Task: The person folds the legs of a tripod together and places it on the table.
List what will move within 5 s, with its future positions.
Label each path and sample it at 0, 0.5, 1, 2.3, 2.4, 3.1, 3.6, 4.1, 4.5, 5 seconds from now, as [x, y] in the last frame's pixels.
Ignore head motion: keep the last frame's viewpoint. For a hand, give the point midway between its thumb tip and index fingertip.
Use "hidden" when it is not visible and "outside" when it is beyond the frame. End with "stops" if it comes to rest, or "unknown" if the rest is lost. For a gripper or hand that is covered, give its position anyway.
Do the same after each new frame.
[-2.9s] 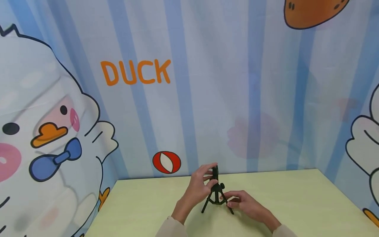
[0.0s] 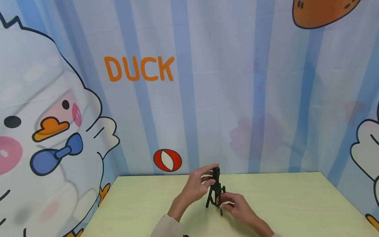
right hand: [215, 197] [215, 197] [215, 197] [221, 194] [222, 192] [218, 191] [217, 194] [215, 198] stops

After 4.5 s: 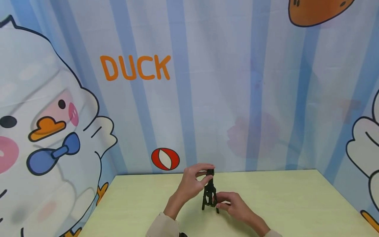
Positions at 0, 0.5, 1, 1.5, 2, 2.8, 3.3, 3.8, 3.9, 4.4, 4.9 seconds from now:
right hand: [211, 197] [212, 198] [211, 197] [211, 198] [215, 188] [211, 194] [211, 196] [210, 196] [210, 196] [211, 196] [213, 191]

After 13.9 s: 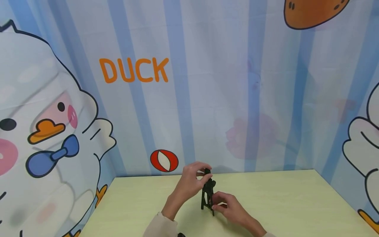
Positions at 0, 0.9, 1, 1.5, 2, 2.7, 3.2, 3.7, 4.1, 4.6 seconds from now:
small black tripod: [208, 188] [208, 188] [208, 188] [209, 188] [209, 188] [209, 188] [209, 186] [210, 188] [209, 194] [209, 199]
left hand: [210, 169] [209, 169] [210, 169] [210, 169] [211, 170] [204, 172] [196, 173] [192, 182] [193, 190] [194, 195]
right hand: [209, 197] [210, 191] [210, 191] [210, 192] [207, 197] [210, 196] [220, 189] [226, 184] [226, 186] [225, 192]

